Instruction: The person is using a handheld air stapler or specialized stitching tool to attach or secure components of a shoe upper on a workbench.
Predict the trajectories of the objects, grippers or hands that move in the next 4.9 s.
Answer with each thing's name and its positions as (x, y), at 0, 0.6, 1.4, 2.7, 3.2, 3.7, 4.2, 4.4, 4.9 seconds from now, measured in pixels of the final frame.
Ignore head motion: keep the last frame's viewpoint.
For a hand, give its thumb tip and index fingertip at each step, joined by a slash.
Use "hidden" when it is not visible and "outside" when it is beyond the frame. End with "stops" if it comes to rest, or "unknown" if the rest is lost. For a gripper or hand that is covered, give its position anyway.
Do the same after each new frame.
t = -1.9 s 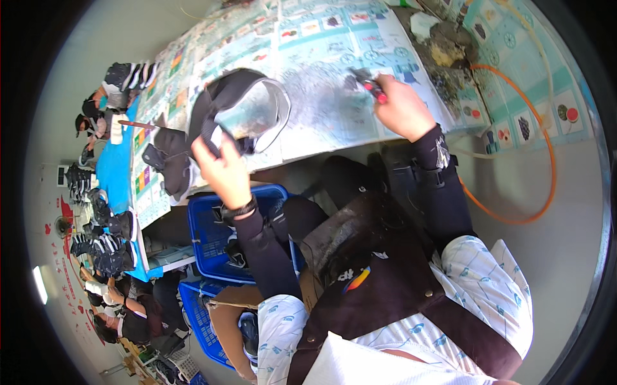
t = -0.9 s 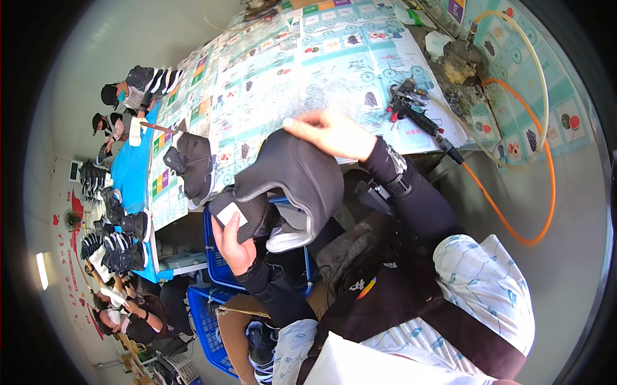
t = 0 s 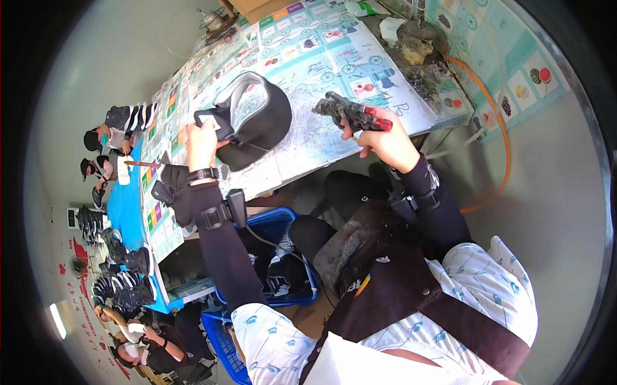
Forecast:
black shoe upper with grey lining: (251, 120) (251, 125) (246, 128) (262, 119) (258, 123) (246, 133) stops
black and red air spray gun: (352, 114) (332, 130) (344, 137) (352, 136) (354, 133) (362, 128) (364, 109) (358, 101) (386, 90)
left hand: (211, 118)/(214, 120) (227, 108)/(230, 116) (214, 111)/(215, 113) (244, 102)/(231, 105) (237, 101)/(220, 104) (220, 181)/(207, 175) (264, 312)/(252, 325) (278, 313)/(263, 326) (277, 314)/(277, 321)
right hand: (361, 134)/(348, 124) (333, 148)/(330, 142) (349, 154)/(345, 145) (361, 148)/(348, 135) (361, 146)/(350, 136) (370, 141)/(357, 126) (370, 125)/(361, 109) (366, 113)/(357, 102) (386, 96)/(391, 85)

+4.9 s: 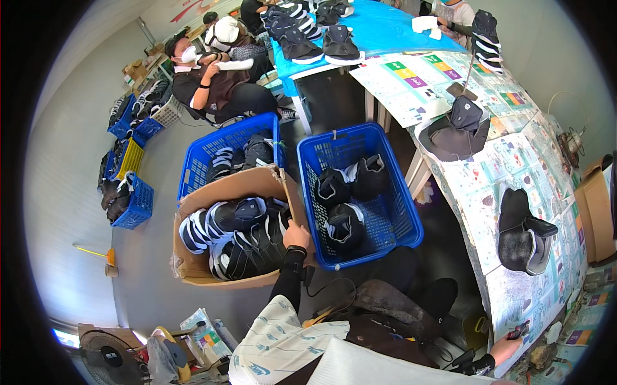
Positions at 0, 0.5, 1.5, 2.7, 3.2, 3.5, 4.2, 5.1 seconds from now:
black and red air spray gun: (518, 332) (516, 332) (516, 330) (515, 327) (512, 321) stops
left hand: (302, 224)/(293, 222) (302, 224)/(293, 222) (300, 222)/(292, 221) (305, 218)/(297, 217) (406, 176)/(396, 167) (421, 177)/(412, 168) (418, 176)/(408, 166) (396, 177)/(385, 167)
right hand: (513, 332)/(520, 334) (511, 332)/(518, 334) (511, 333)/(516, 334) (503, 334)/(512, 334) (501, 327)/(510, 330) stops

